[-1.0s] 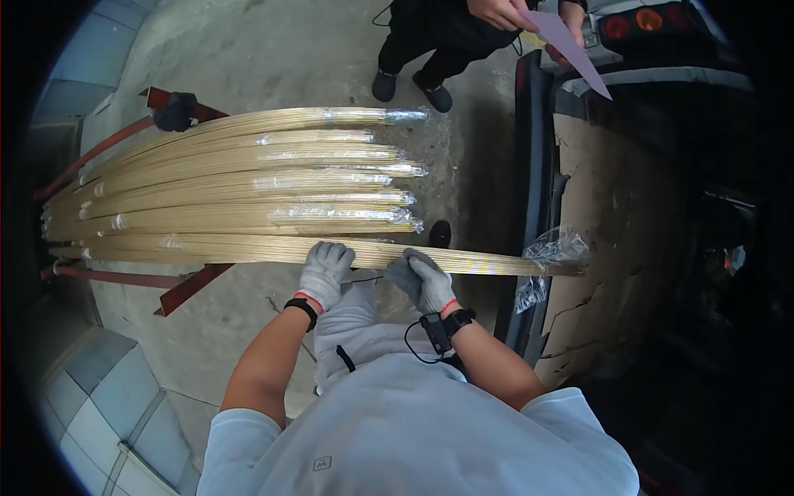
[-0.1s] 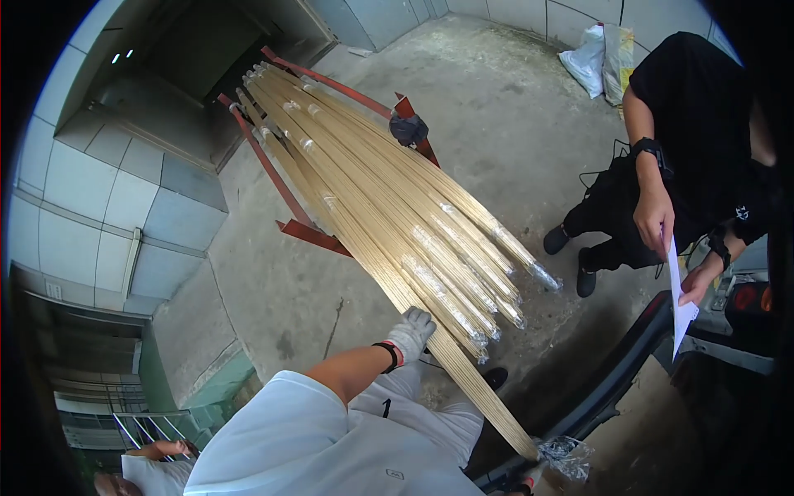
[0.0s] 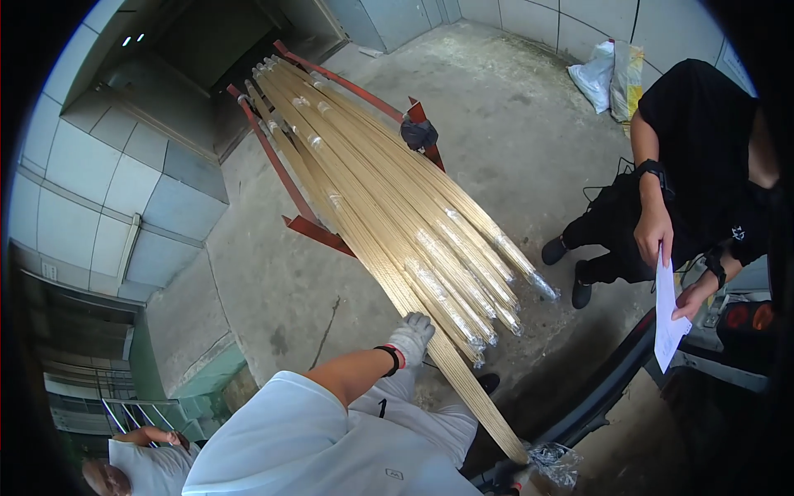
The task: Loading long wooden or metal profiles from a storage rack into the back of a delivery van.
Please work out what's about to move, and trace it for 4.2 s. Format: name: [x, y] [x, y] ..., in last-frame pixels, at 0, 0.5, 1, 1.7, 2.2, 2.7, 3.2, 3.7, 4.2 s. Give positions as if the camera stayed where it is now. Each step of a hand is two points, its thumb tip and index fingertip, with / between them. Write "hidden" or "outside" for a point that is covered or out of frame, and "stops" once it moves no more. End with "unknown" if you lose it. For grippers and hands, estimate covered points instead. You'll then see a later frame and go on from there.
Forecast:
long bundle of thin wooden strips: [347, 228] [341, 209] [279, 131] [279, 131] [279, 131] [279, 143] [275, 133] stops
left hand: [426, 342]/[430, 330] [364, 363]/[367, 356] [249, 295]/[255, 294] [211, 161]/[214, 161] [242, 111]/[246, 108] [267, 107]/[272, 106] [265, 107]/[271, 104] [267, 109]/[270, 108] [265, 106]/[269, 110]
right hand: [539, 457]/[523, 453] [511, 415]/[502, 423] [286, 215]/[285, 226] [255, 123]/[253, 126] [280, 142]/[284, 143] [297, 150]/[303, 144] [279, 142]/[290, 146] [284, 161]/[289, 150] [280, 145]/[288, 143]

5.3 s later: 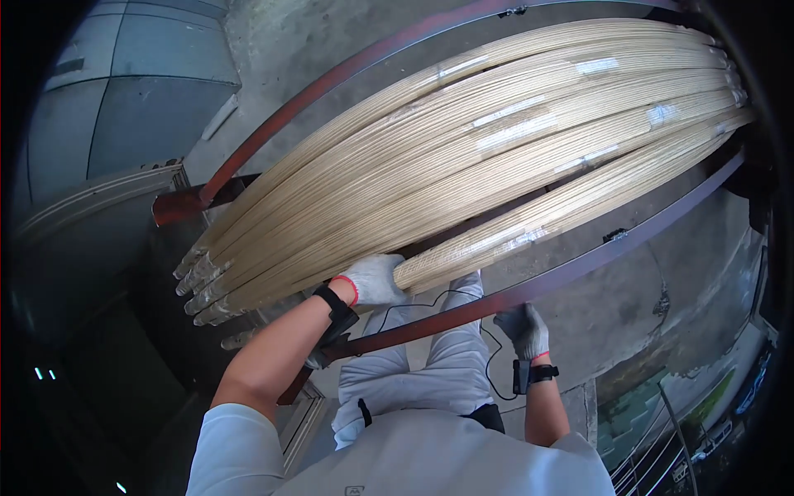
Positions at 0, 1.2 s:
shorter bundle of thin wooden strips: [577, 196] [616, 259]
left hand: [407, 296]/[403, 271] [281, 448]/[289, 432]
right hand: [528, 301]/[511, 296] [496, 338]/[492, 340]

